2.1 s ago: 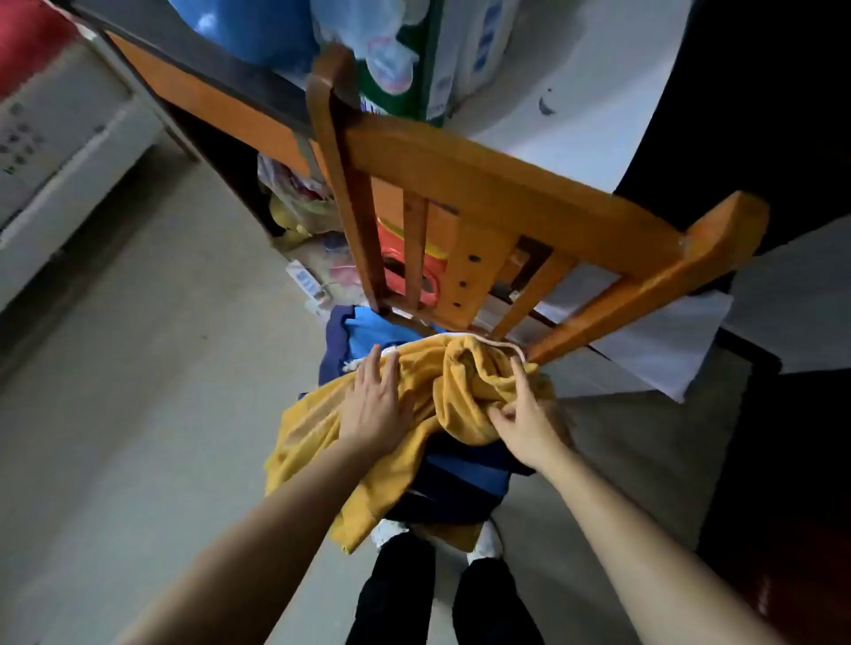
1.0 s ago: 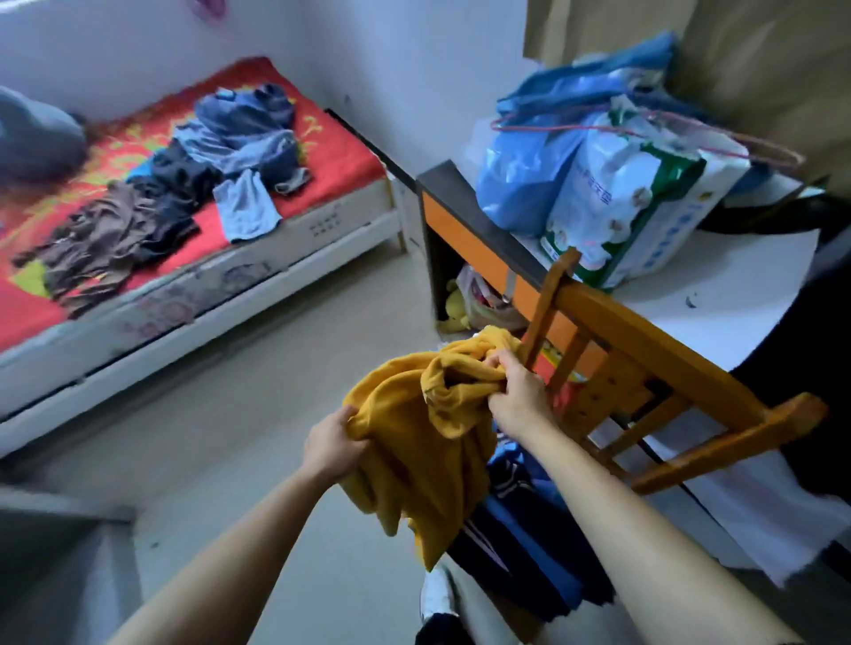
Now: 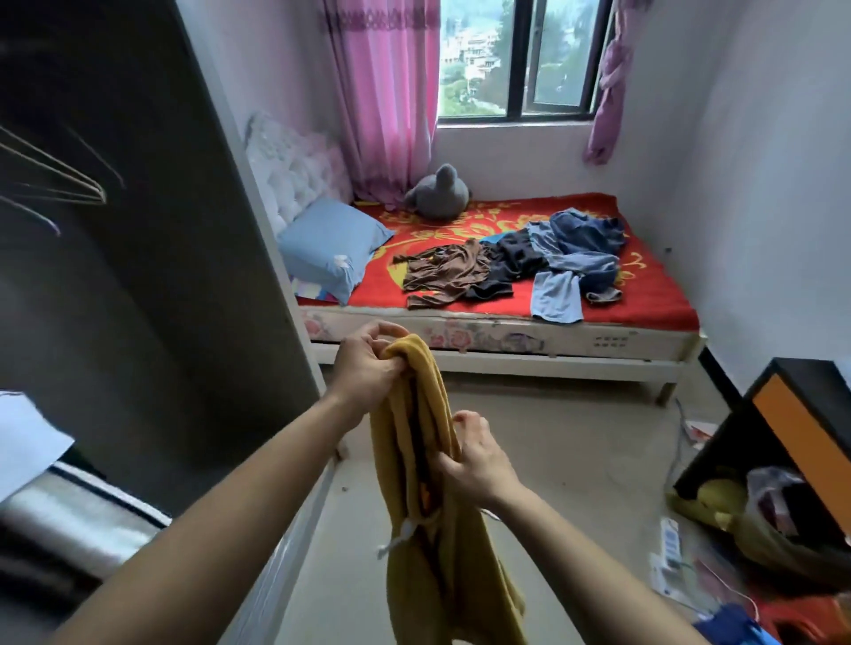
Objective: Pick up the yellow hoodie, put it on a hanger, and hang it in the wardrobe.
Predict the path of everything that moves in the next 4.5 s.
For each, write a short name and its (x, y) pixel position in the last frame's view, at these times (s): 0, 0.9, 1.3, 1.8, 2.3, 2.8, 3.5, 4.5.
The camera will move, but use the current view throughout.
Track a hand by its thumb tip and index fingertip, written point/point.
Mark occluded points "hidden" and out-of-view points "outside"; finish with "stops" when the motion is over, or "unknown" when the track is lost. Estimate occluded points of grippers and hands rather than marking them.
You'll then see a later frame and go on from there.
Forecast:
yellow hoodie: (432, 505) (314, 331) (256, 329) (52, 369) (25, 367) (71, 354) (183, 354) (252, 348)
blue wire hanger: hidden outside outside outside outside outside (177, 255) (320, 299)
left hand: (410, 352)/(410, 336) (274, 351)/(283, 360) (120, 285)/(135, 298) outside outside outside (118, 232)/(123, 283) (184, 275)/(179, 271)
right hand: (426, 449)/(449, 415) (288, 240)/(275, 242) (229, 235)/(230, 243) outside outside outside (241, 266)/(232, 270) (303, 257)/(296, 268)

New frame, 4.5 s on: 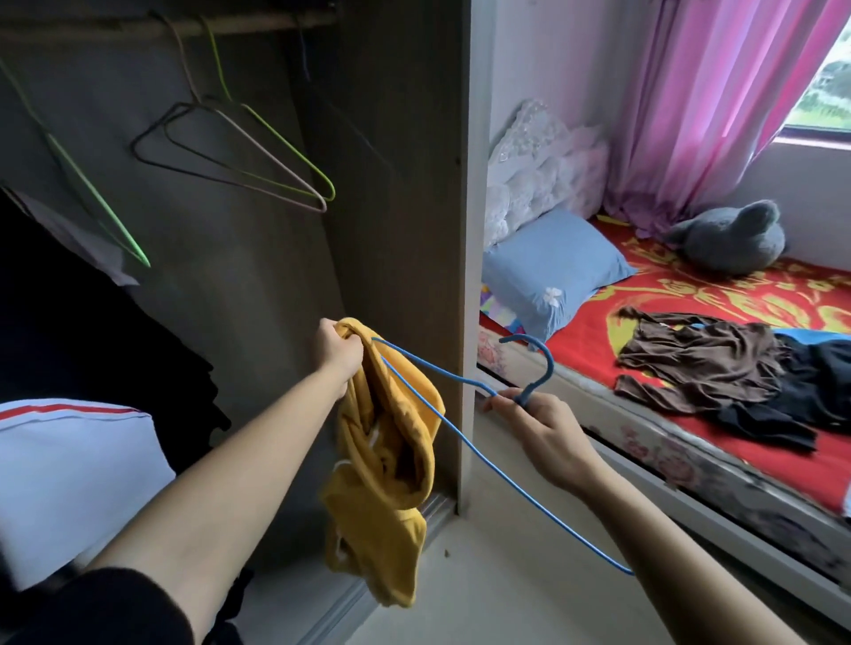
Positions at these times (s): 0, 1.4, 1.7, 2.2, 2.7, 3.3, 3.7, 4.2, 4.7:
yellow hoodie: (383, 465) (365, 447) (359, 443) (337, 408) (330, 378) (341, 431) (367, 376) (368, 418) (370, 440)
blue wire hanger: (499, 439) (463, 482) (451, 478) (446, 415) (430, 417) (422, 423) (443, 407) (472, 340) (432, 319)
left hand: (347, 337)/(345, 327) (351, 298)/(339, 318) (336, 283)/(320, 301) (334, 343)/(283, 301) (269, 309)/(283, 300) (323, 330)/(306, 290) (349, 326)/(351, 286) (372, 289)/(376, 295) (411, 259)/(395, 294)
right hand: (497, 393)/(479, 411) (418, 374)/(411, 397) (387, 383)/(388, 396) (419, 300)/(402, 329) (393, 336)/(378, 366) (390, 318)/(371, 341) (406, 311)/(398, 345) (482, 279)/(471, 310) (459, 343)/(503, 306)

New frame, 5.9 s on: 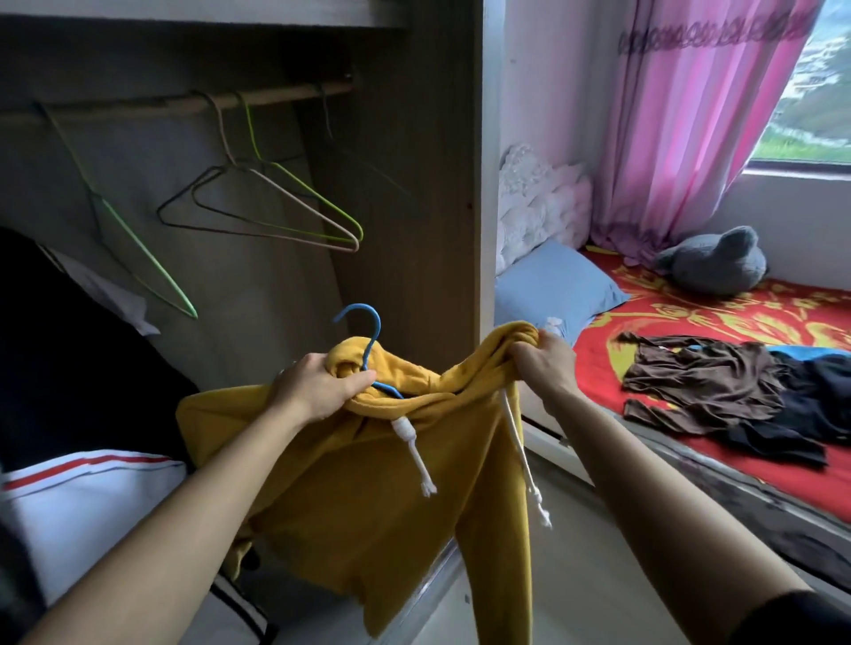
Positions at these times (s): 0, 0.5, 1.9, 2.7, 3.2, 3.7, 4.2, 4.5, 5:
yellow hoodie: (399, 479) (409, 476) (407, 485) (423, 463) (428, 476) (441, 456) (404, 432) (403, 397) (445, 314)
blue wire hanger: (372, 359) (377, 360) (390, 362) (393, 334) (414, 322) (409, 328) (347, 253) (358, 226) (402, 197)
left hand: (378, 367)/(355, 384) (385, 384)/(372, 386) (353, 327)/(347, 331) (351, 332)/(347, 359) (360, 410)/(323, 328) (302, 382)/(324, 380) (305, 284)/(316, 266) (270, 232)/(276, 202) (338, 174)/(353, 136)
right hand: (517, 349)/(512, 355) (482, 326)/(485, 339) (403, 361)/(413, 373) (409, 332)/(416, 343) (429, 320)/(433, 334) (426, 336)/(430, 336) (385, 262)/(390, 264) (400, 234)/(401, 234) (413, 214)/(426, 222)

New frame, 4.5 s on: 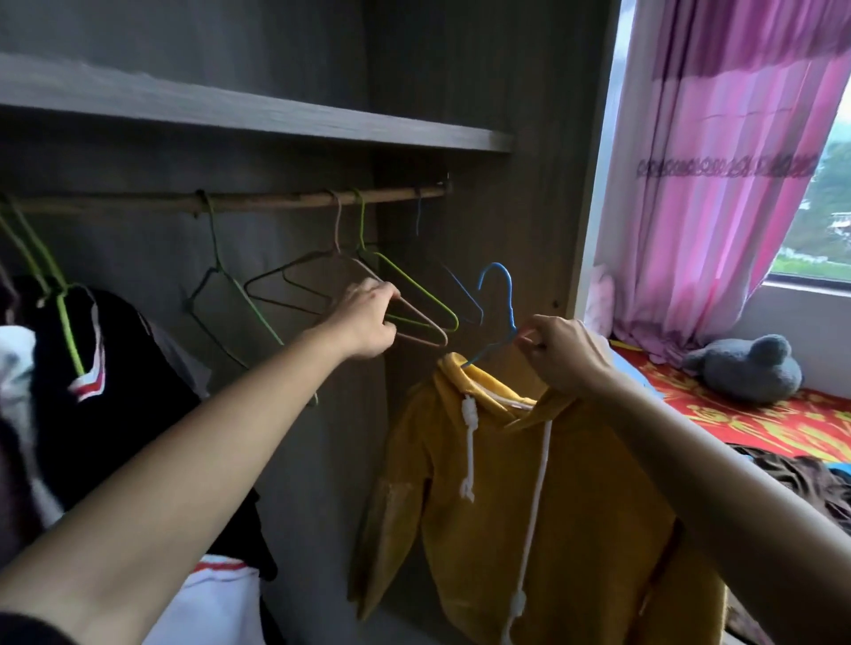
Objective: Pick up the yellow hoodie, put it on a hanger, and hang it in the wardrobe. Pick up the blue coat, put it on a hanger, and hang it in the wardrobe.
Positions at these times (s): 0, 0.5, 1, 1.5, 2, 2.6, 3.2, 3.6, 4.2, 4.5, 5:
yellow hoodie: (539, 512) (551, 427) (531, 385) (460, 344) (449, 349) (577, 579) stops
blue wire hanger: (509, 326) (518, 296) (493, 253) (434, 218) (429, 222) (435, 238) hidden hidden hidden hidden hidden
blue wire hanger: (441, 269) (441, 269) (413, 285) (397, 284) (381, 299) (385, 295) hidden hidden hidden hidden hidden
lime green wire hanger: (383, 290) (383, 290) (383, 290) (366, 306) (371, 311) (352, 294) hidden hidden hidden hidden hidden
pale pink wire hanger: (339, 293) (339, 293) (339, 293) (341, 322) (340, 314) (319, 309) hidden hidden hidden hidden hidden
left hand: (391, 320)/(395, 291) (436, 267)/(452, 235) (412, 272)/(409, 267) (400, 279)/(400, 273) (390, 274)/(393, 261) (504, 372)/(481, 326) outside unknown
right hand: (521, 331)/(517, 331) (511, 309)/(521, 318) (493, 275)/(496, 275) (433, 234)/(433, 236) (440, 261)/(439, 240) (582, 431)/(606, 379) unknown

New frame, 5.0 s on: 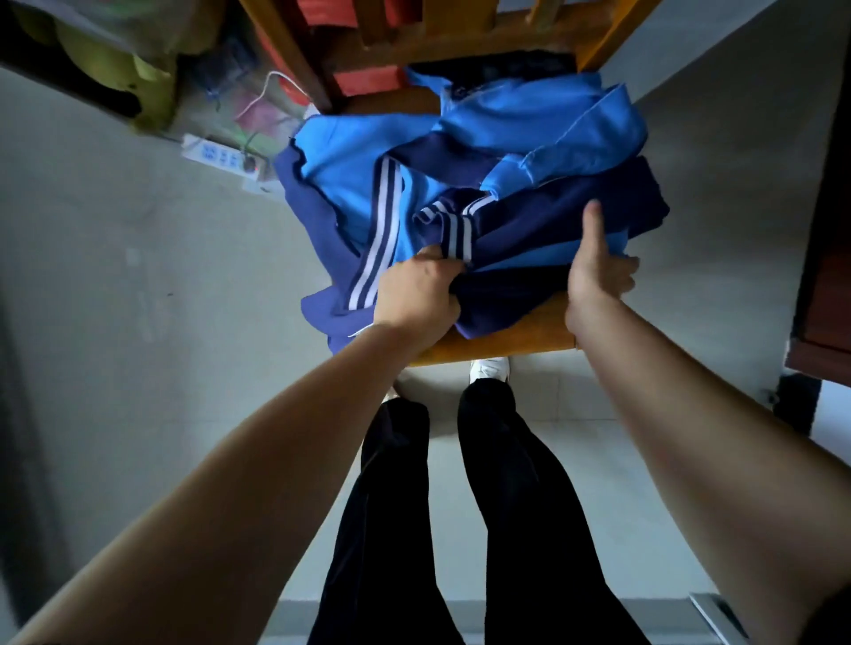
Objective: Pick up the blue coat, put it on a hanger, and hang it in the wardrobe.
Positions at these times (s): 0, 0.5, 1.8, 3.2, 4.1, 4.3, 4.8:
blue and navy coat: (459, 213) (409, 207) hidden hidden hidden hidden hidden
left hand: (445, 290)/(461, 266) (196, 358)/(218, 317) unknown
right hand: (590, 204)/(608, 254) (419, 217)/(447, 175) unknown

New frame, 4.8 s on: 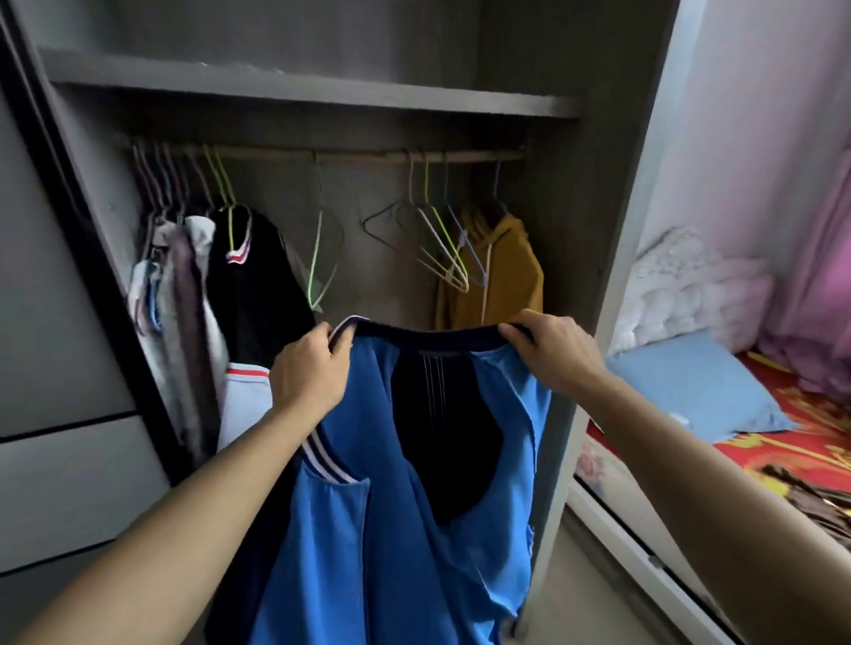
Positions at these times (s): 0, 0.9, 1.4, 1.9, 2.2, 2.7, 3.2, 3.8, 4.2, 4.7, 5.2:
blue and navy coat: (406, 485) (381, 390) (404, 383) (403, 412) (403, 441) (436, 479) (483, 472) (433, 477) (413, 472) (458, 473) (470, 454)
blue wire hanger: (463, 239) (454, 226) (463, 217) (511, 289) (504, 358) (513, 378) (552, 384) (548, 449) (502, 456) (496, 442) (520, 373)
left hand: (350, 321)/(332, 357) (370, 287)/(354, 305) (397, 293)/(383, 309) (410, 315)/(396, 328) (423, 332)/(409, 341) (404, 404)/(424, 386) (407, 369)/(419, 359) (425, 370)/(424, 372) (431, 363)/(437, 358) (445, 356)/(440, 367) (480, 344)/(466, 335)
right hand: (502, 322)/(507, 332) (475, 237)/(474, 246) (494, 241)/(487, 244) (517, 314)/(521, 315) (504, 351)/(514, 353) (503, 381)/(500, 381) (532, 416)/(544, 407) (548, 428)/(543, 444) (492, 421)/(499, 451) (482, 384)/(481, 409) (531, 357)/(544, 352)

